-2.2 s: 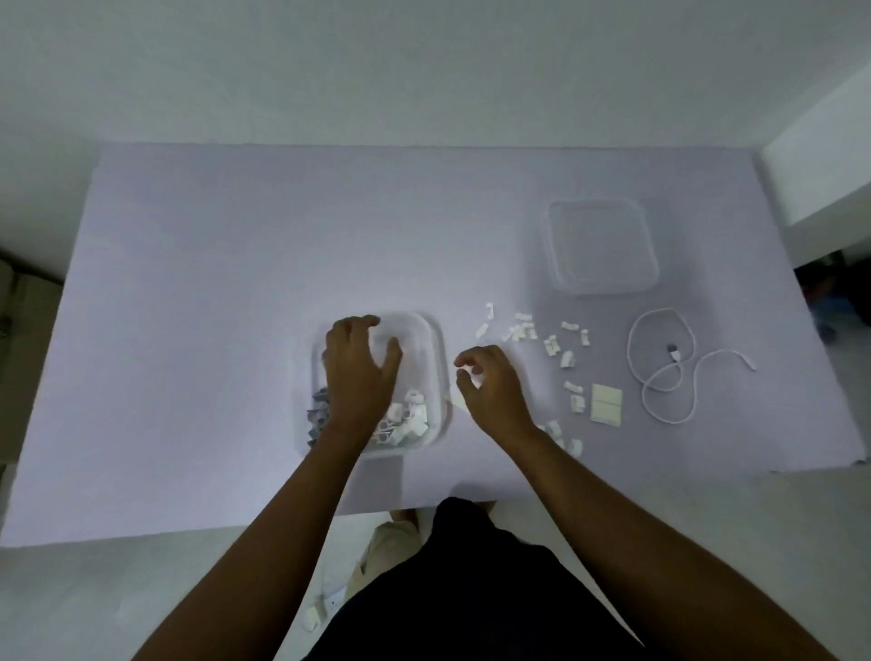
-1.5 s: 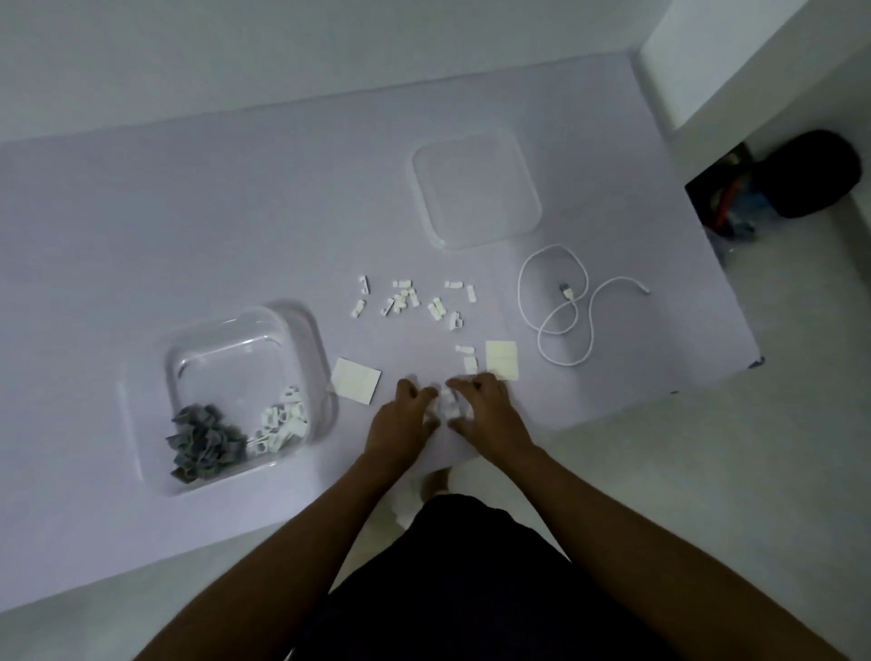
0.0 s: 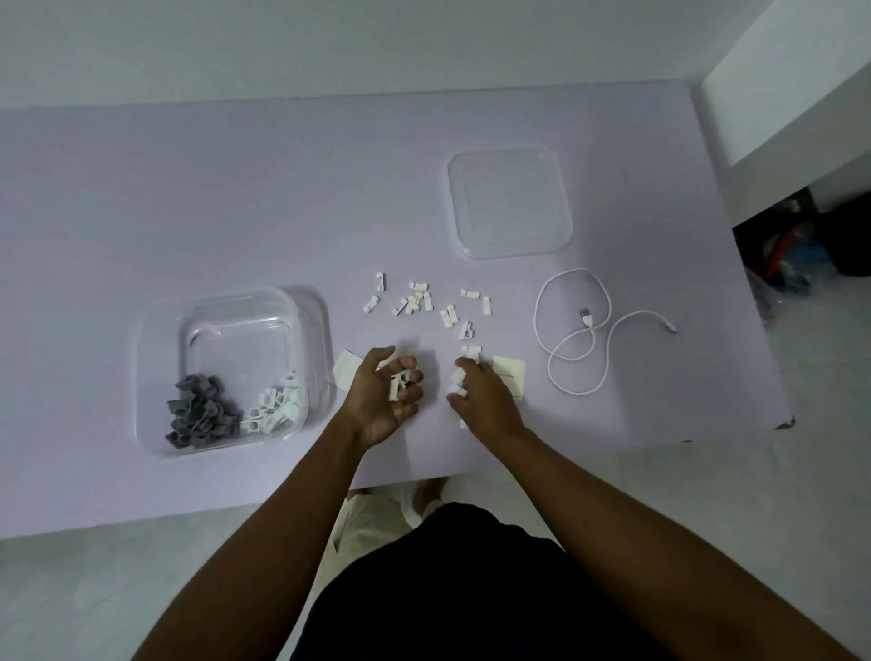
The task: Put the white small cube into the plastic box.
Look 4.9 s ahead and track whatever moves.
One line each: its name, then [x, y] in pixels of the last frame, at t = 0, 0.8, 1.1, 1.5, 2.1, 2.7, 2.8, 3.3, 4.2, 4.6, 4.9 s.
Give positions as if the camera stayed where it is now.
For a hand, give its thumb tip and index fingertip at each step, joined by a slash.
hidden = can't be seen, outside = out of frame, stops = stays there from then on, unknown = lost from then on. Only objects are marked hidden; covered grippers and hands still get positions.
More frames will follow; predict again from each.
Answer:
bunch of white cube clips: [399, 384] [394, 376] [416, 366] [447, 353] [443, 362] [426, 356] [422, 355] [407, 350] [291, 341] [241, 397] [242, 408]
bunch of white cube clips: [459, 382] [481, 365] [521, 372] [544, 383] [545, 381] [473, 415] [472, 413] [512, 402] [433, 317] [337, 325] [293, 366]
left hand: [403, 356]/[415, 369] [398, 350]/[408, 369] [425, 341]/[431, 358] [491, 335]/[455, 354] [463, 358]/[438, 367] [434, 347]/[413, 349] [431, 347]/[413, 346] [425, 340]/[411, 370] [315, 320]/[309, 349] [273, 374]/[259, 393] [273, 396]/[261, 402]
right hand: [451, 396]/[456, 364] [481, 354]/[480, 349] [526, 351]/[515, 349] [540, 347]/[543, 360] [532, 358]/[536, 343] [456, 428]/[475, 405] [457, 421]/[475, 407] [500, 374]/[493, 384] [420, 304]/[423, 306] [307, 312]/[303, 316] [269, 359]/[279, 365]

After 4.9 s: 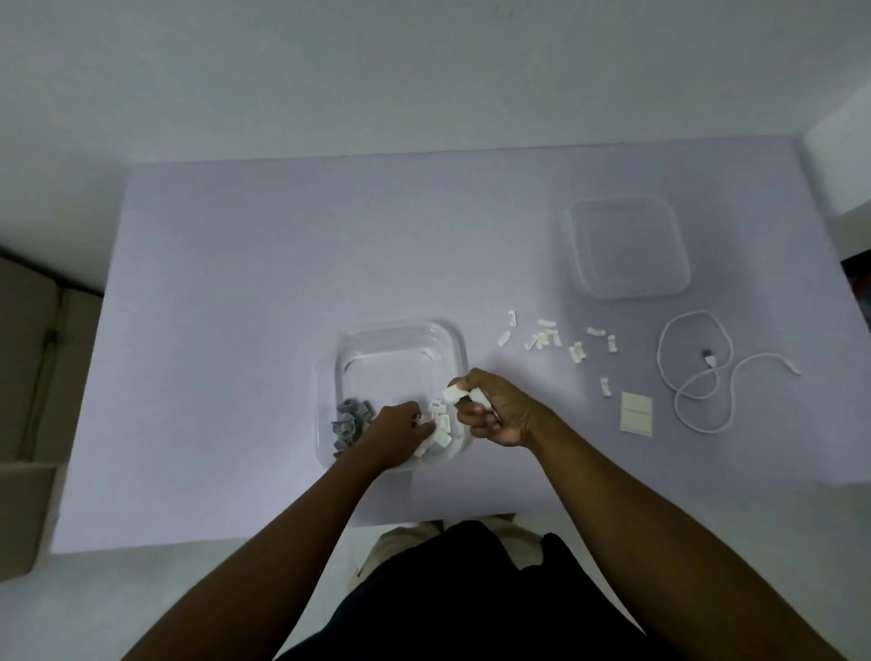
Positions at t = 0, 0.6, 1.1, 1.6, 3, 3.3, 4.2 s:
bunch of white cube clips: [416, 432] [397, 452] [397, 452] [397, 452] hidden hidden hidden
bunch of white cube clips: [467, 397] [438, 433] [412, 424] stops
bunch of small white blocks: [591, 343] [591, 343] [591, 343] [591, 343] [577, 343] [574, 334] [557, 335]
left hand: [434, 422]/[418, 427] [360, 415]/[371, 407] [355, 426]/[355, 429] [366, 420]/[369, 416] [526, 333]/[524, 328] [531, 326]/[532, 327] [543, 329]/[527, 318]
right hand: [454, 390]/[462, 395] [417, 425]/[438, 422] [412, 435]/[419, 425] [418, 409]/[415, 404] [587, 351]/[575, 339] [581, 346]/[575, 327] [562, 337]/[557, 330]

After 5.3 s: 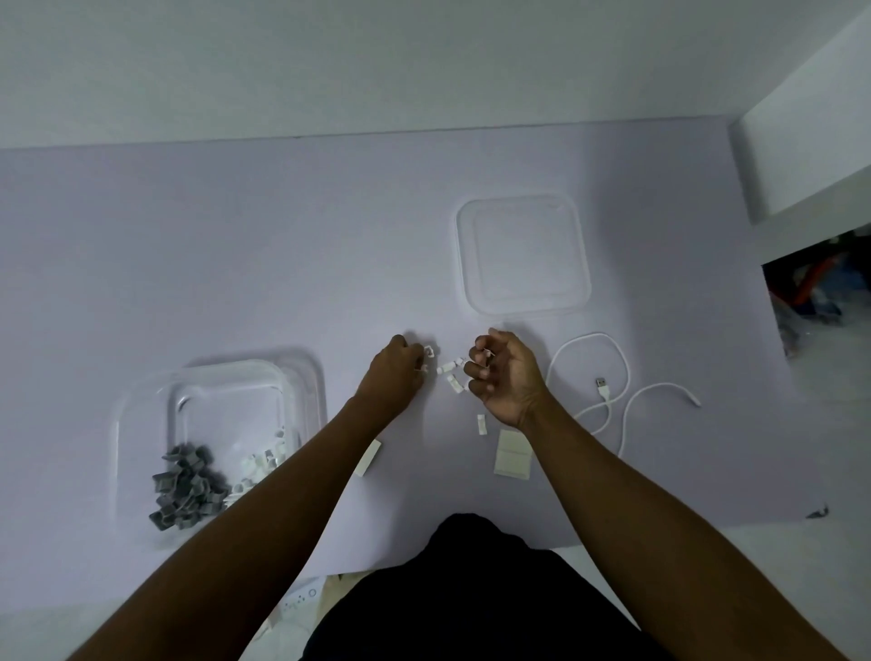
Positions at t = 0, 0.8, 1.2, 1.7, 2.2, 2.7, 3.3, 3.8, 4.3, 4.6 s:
bunch of small white blocks: [426, 354] [413, 346] [417, 349] [393, 356] [409, 382] [379, 384] [359, 375] [367, 378] [376, 380] [407, 382]
bunch of small white blocks: [489, 360] [506, 368] [496, 380] [518, 374] [450, 355] [454, 349] [474, 353] [480, 365] [498, 355] [525, 378]
left hand: [420, 368]/[416, 367] [419, 343]/[406, 342] [427, 343]/[417, 342] [403, 339]/[402, 348] [427, 376]/[403, 376] [381, 377]/[368, 390] [367, 357]/[367, 368] [396, 375]/[369, 383] [394, 381]/[383, 380] [414, 366]/[411, 391]
right hand: [484, 337]/[479, 349] [489, 362]/[487, 372] [484, 390]/[488, 379] [524, 356]/[513, 364] [440, 360]/[448, 344] [445, 346]/[451, 355] [464, 342]/[480, 371] [462, 375]/[465, 346] [498, 344]/[488, 351] [515, 341]/[511, 363]

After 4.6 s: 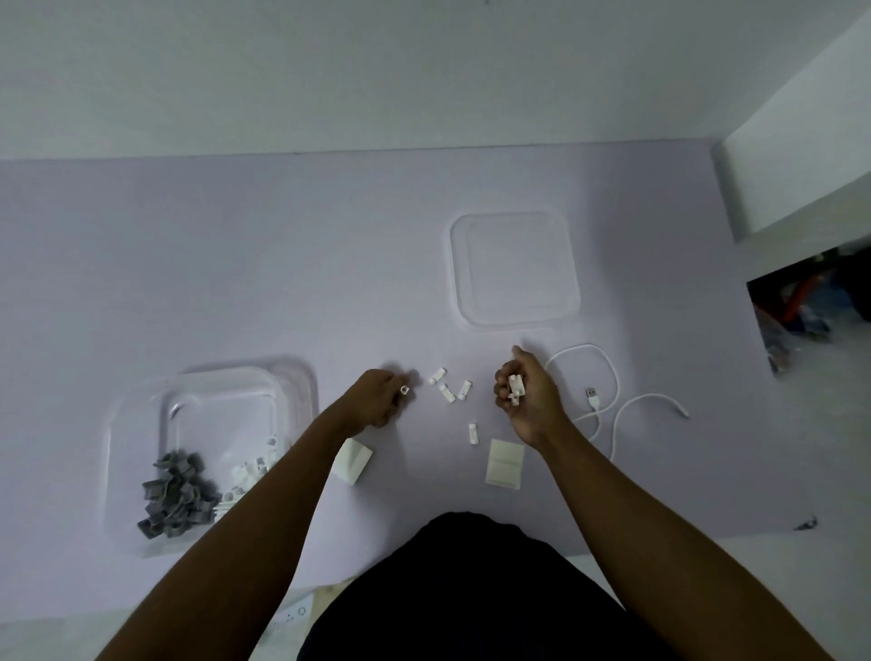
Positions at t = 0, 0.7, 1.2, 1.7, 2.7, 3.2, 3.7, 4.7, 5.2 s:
bunch of small white blocks: [400, 390] [425, 376] [427, 369] [417, 375] [448, 381] [221, 426] [211, 405] [182, 414] [182, 414]
bunch of small white blocks: [516, 387] [473, 390] [511, 395] [494, 425] [537, 397] [325, 386] [281, 417] [214, 405] [195, 407]
left hand: [408, 375]/[404, 399] [439, 391]/[442, 363] [448, 367]/[434, 379] [433, 358]/[420, 381] [466, 388]/[444, 376] [235, 425]/[219, 432] [197, 414]/[192, 395] [112, 386]/[151, 379] [110, 376]/[111, 361]
right hand: [507, 352]/[503, 374] [457, 405]/[469, 386] [511, 373]/[501, 376] [475, 428]/[480, 420] [543, 383]/[518, 375] [284, 358]/[287, 386] [248, 387]/[228, 411] [177, 386]/[179, 400] [188, 392]/[205, 381]

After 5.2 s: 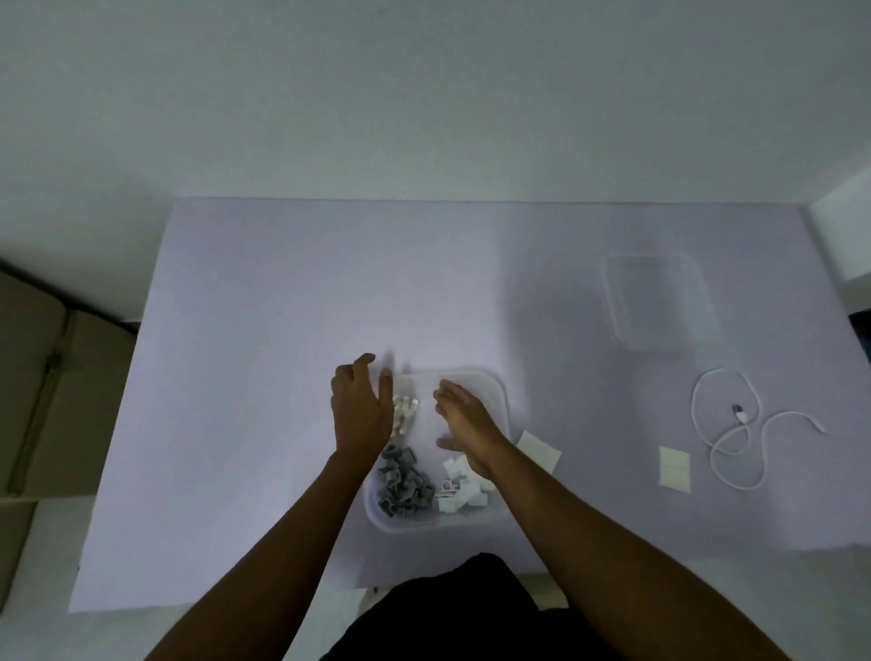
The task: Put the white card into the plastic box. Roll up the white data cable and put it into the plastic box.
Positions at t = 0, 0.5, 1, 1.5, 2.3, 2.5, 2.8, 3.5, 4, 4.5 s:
white card: [538, 454] [538, 454] [556, 455] [588, 443] [428, 416] [439, 412] [461, 411] [463, 414] stops
cream-white card: [675, 469] [675, 469] [679, 471] [655, 456] [472, 421] [474, 419] [483, 404] [489, 408] stops
left hand: [384, 372]/[373, 361] [549, 448]/[554, 420] [550, 463]/[560, 418] [589, 443]/[578, 448] [428, 418]/[426, 406] [431, 421]/[429, 406] [440, 419]/[432, 405] [499, 383]/[503, 379] [698, 424]/[692, 423] [749, 445]/[733, 445]
right hand: [440, 390]/[437, 383] [607, 430]/[612, 425] [666, 481]/[702, 475] [648, 469]/[657, 466] [491, 427]/[486, 428] [492, 432]/[485, 424] [491, 431]/[487, 408] [574, 409]/[557, 389] [748, 464]/[736, 457] [768, 459]/[759, 458]

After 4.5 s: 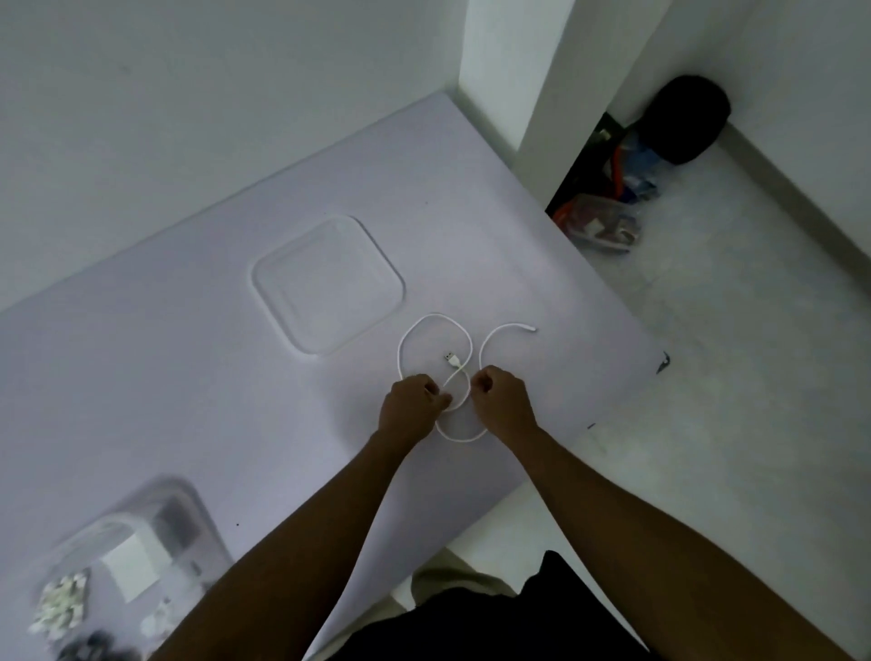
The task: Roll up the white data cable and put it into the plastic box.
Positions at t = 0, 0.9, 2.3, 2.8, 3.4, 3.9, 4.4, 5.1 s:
white data cable: [455, 372] [322, 313] outside outside outside outside outside outside
left hand: [447, 394]/[436, 401] [314, 352]/[314, 371] unknown
right hand: [477, 390]/[472, 392] [320, 236]/[347, 304] unknown

